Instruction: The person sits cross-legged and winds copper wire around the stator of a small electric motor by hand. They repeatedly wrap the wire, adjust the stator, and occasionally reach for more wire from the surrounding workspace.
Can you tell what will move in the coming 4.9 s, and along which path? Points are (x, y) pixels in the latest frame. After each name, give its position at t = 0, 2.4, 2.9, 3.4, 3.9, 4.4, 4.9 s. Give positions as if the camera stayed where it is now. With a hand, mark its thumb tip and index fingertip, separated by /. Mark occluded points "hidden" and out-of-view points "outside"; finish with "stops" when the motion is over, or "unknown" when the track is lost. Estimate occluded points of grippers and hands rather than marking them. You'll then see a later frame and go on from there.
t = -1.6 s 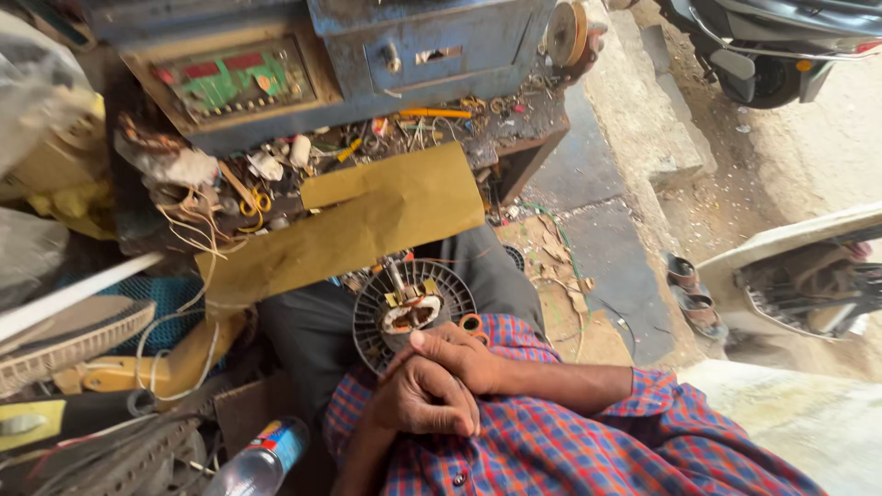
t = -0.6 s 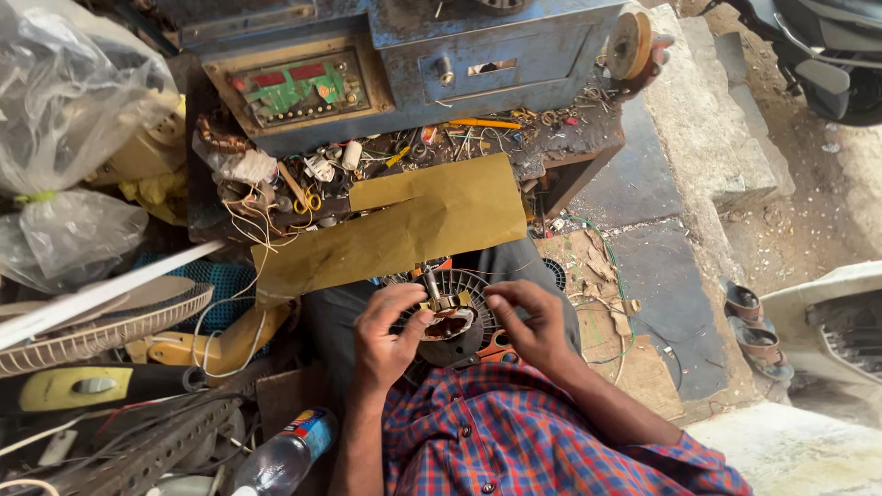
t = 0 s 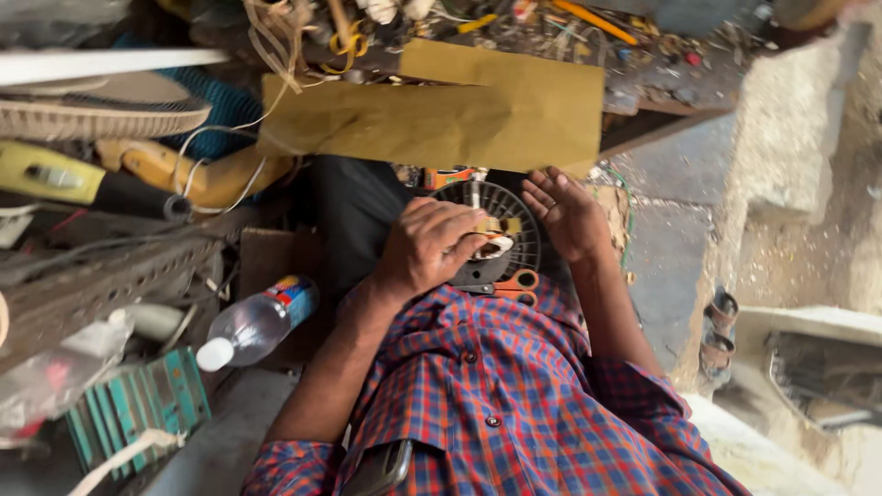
small motor stator with shaft: (485, 241) (504, 227) (504, 227) (504, 227) (504, 227) (517, 225) (508, 231)
left hand: (484, 238)/(480, 214) (189, 33)/(187, 35) unknown
right hand: (563, 175)/(547, 162) (616, 171)/(601, 157) (617, 168)/(602, 153) (611, 172)/(596, 159) (607, 172)/(593, 154) (526, 190)/(506, 183) (555, 204)/(551, 201)

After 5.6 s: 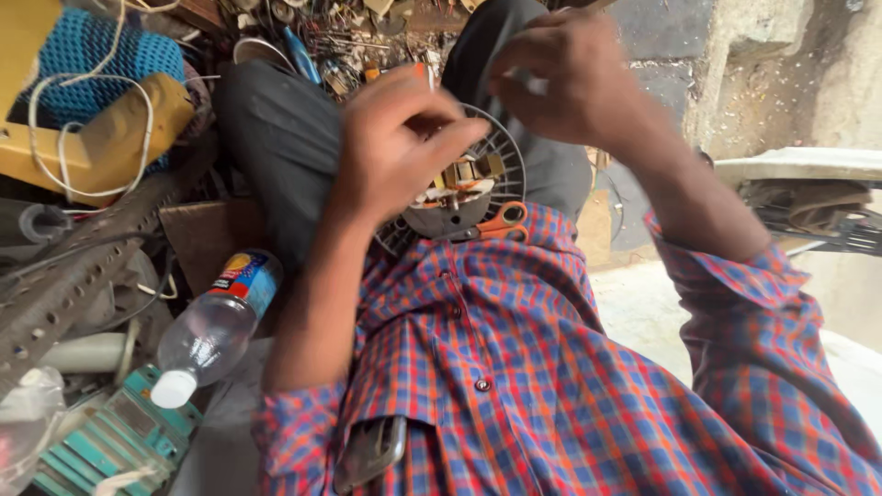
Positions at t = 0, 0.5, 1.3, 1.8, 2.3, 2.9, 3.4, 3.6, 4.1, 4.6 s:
small motor stator with shaft: (459, 179) (469, 166) (453, 182) (457, 178) (475, 166) (453, 163) (447, 204) (434, 218) (419, 200) (414, 208)
thin copper wire: hidden hidden hidden hidden hidden (664, 113) (681, 162) (687, 181) (702, 224) (672, 183)
left hand: (470, 132)/(454, 130) (435, 183)/(431, 174) (483, 133)/(465, 120) (452, 134)/(443, 134) (461, 203)/(455, 187) (476, 226)/(480, 213) (453, 236)/(445, 235) (460, 183)/(443, 179) (439, 170)/(434, 161) (442, 235)/(433, 230)
right hand: (496, 117)/(495, 105) (480, 111)/(475, 109) (498, 135)/(496, 127) (482, 97)/(481, 94) (485, 122)/(473, 122) (506, 221)/(504, 200) (456, 176)/(466, 162) (469, 152)/(474, 147) (486, 294)/(490, 285) (428, 203)/(436, 189)

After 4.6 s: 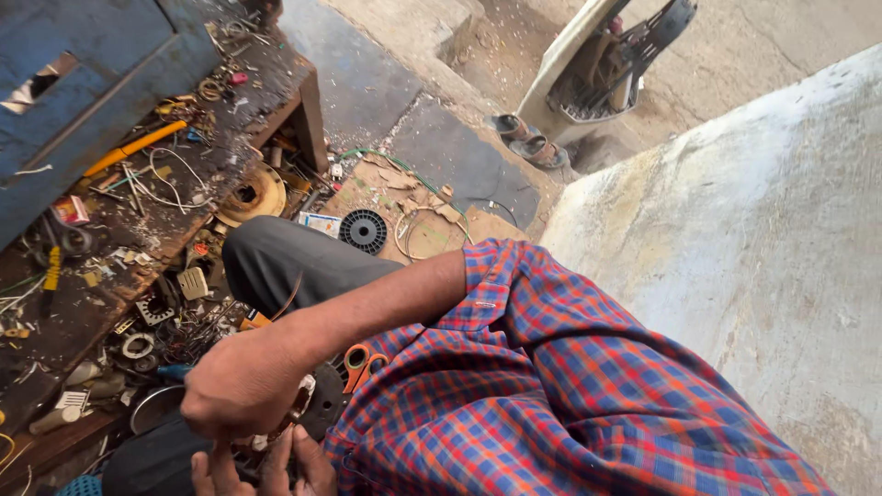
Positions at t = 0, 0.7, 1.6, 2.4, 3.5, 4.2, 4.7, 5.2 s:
small motor stator with shaft: (283, 411) (265, 411) (269, 416) (256, 426) (282, 414) (272, 414) (258, 417) (241, 421)
blue metal machine door: (48, 85) (48, 85) (211, 83) (221, 62) stops
thin copper wire: (291, 296) (226, 343) (226, 343) hidden hidden hidden (269, 324) hidden
left hand: (289, 430)/(279, 435) (262, 431)/(248, 427) (263, 430)/(247, 428) (255, 436)/(234, 439) (252, 396)/(248, 394) (217, 410)/(205, 405) (276, 436)/(256, 442) (231, 441)/(222, 452)
right hand: (239, 440)/(239, 420) (94, 204)/(91, 156) (275, 111)/(273, 117) (205, 444)/(196, 457) (264, 410)/(265, 396) (330, 414)/(329, 409) (271, 450)/(260, 437) (228, 343)/(225, 340)

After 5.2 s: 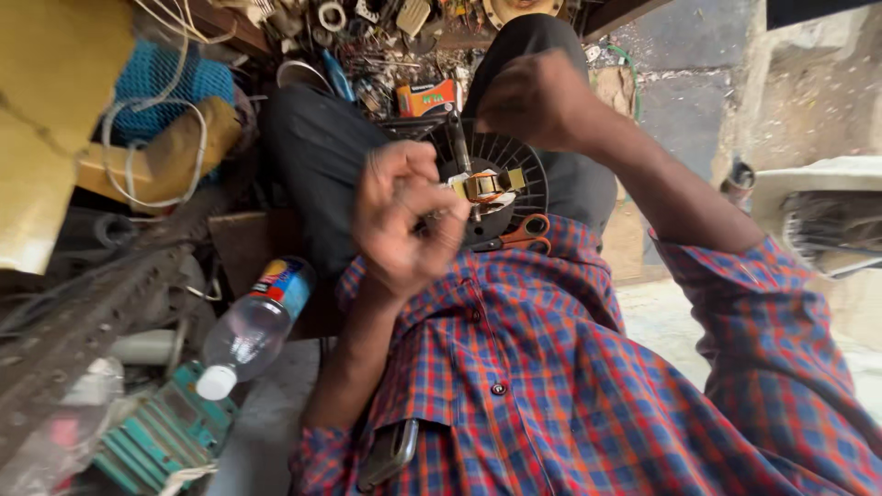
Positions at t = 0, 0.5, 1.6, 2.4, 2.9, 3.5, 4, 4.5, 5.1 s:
small motor stator with shaft: (478, 187) (434, 200) (441, 187) (461, 183) (438, 194) (441, 195) (449, 196) (460, 182) (455, 187)
left hand: (457, 192)/(441, 192) (457, 246)/(452, 229) (496, 198)/(474, 164) (460, 188)/(458, 177) (474, 150)/(460, 139) (467, 143)/(453, 133) (461, 154)/(444, 152) (439, 206)/(433, 202) (434, 206)/(420, 217)
right hand: (491, 120)/(490, 115) (472, 220)/(466, 211) (535, 154)/(523, 150) (501, 254)/(488, 247) (500, 209)/(494, 205) (491, 182)/(495, 173) (475, 112)/(478, 105) (463, 137)/(460, 134) (470, 145)/(463, 139)

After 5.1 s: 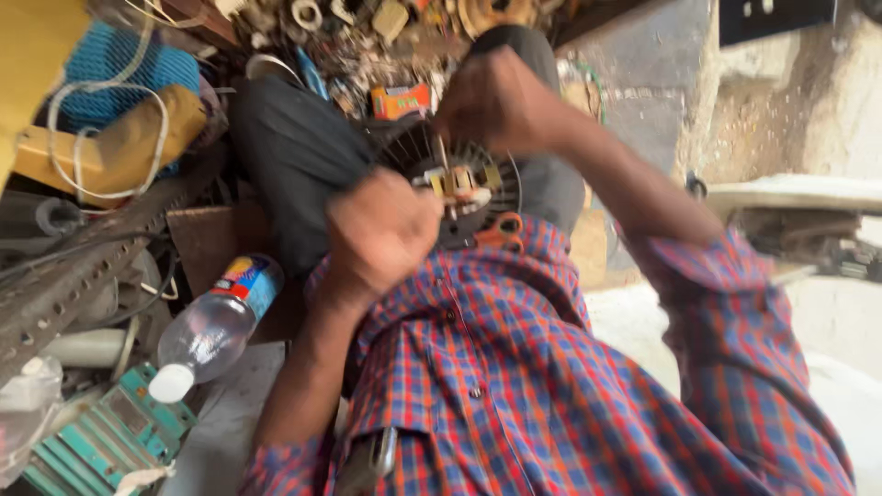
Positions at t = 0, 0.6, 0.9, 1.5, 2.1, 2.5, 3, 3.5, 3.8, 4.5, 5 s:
small motor stator with shaft: (460, 185) (453, 194) (445, 196) (454, 189) (451, 189) (443, 195) (454, 191) (435, 203) (435, 188) (442, 192) (449, 195)
left hand: (437, 202)/(422, 211) (449, 225)/(443, 210) (478, 146)/(462, 137) (460, 203)/(450, 171) (470, 149)/(444, 152) (449, 232)/(442, 224) (464, 146)/(459, 136) (467, 152)/(447, 142) (449, 216)/(445, 208) (450, 227)/(444, 215) (446, 151)/(439, 145)
right hand: (475, 147)/(468, 140) (479, 184)/(459, 180) (493, 182)/(489, 178) (496, 149)/(488, 139) (492, 124)/(489, 119) (469, 192)/(455, 183) (501, 260)/(486, 250) (491, 170)/(486, 163) (473, 221)/(466, 211) (483, 193)/(455, 179) (499, 260)/(472, 251)

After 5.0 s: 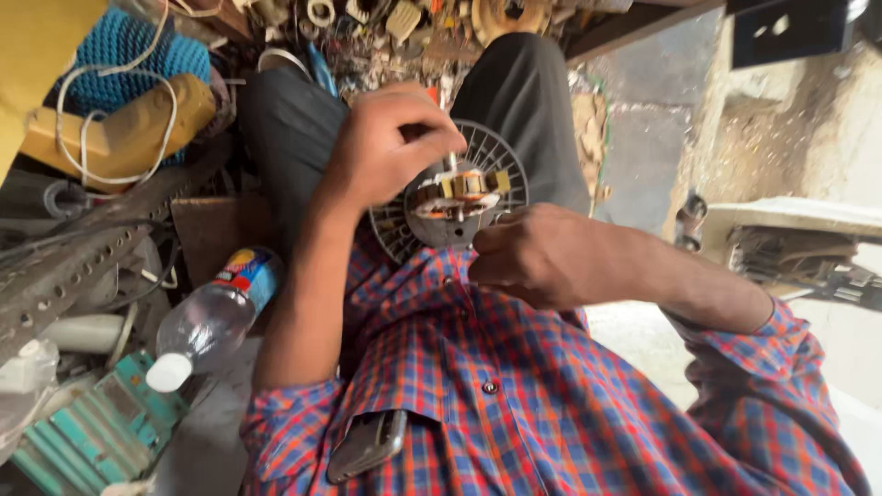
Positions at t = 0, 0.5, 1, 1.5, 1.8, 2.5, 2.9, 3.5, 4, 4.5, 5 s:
small motor stator with shaft: (459, 190) (453, 192) (461, 192) (455, 186) (452, 188) (446, 193) (464, 172) (455, 182) (462, 184) (444, 185) (457, 188)
left hand: (458, 144)/(451, 138) (480, 141)/(461, 131) (448, 166)/(435, 169) (456, 211)/(454, 199) (472, 142)/(454, 132) (487, 140)/(471, 130) (448, 202)/(444, 192) (450, 216)/(445, 211) (472, 150)/(468, 138) (483, 134)/(469, 123) (469, 148)/(455, 146)
right hand: (507, 258)/(480, 248) (512, 148)/(501, 147) (476, 121)/(473, 113) (478, 186)/(465, 186) (500, 130)/(494, 128) (501, 150)/(494, 147) (476, 139)/(471, 139) (467, 164)/(456, 161) (503, 252)/(486, 240) (498, 183)/(494, 177) (489, 105)/(490, 100)

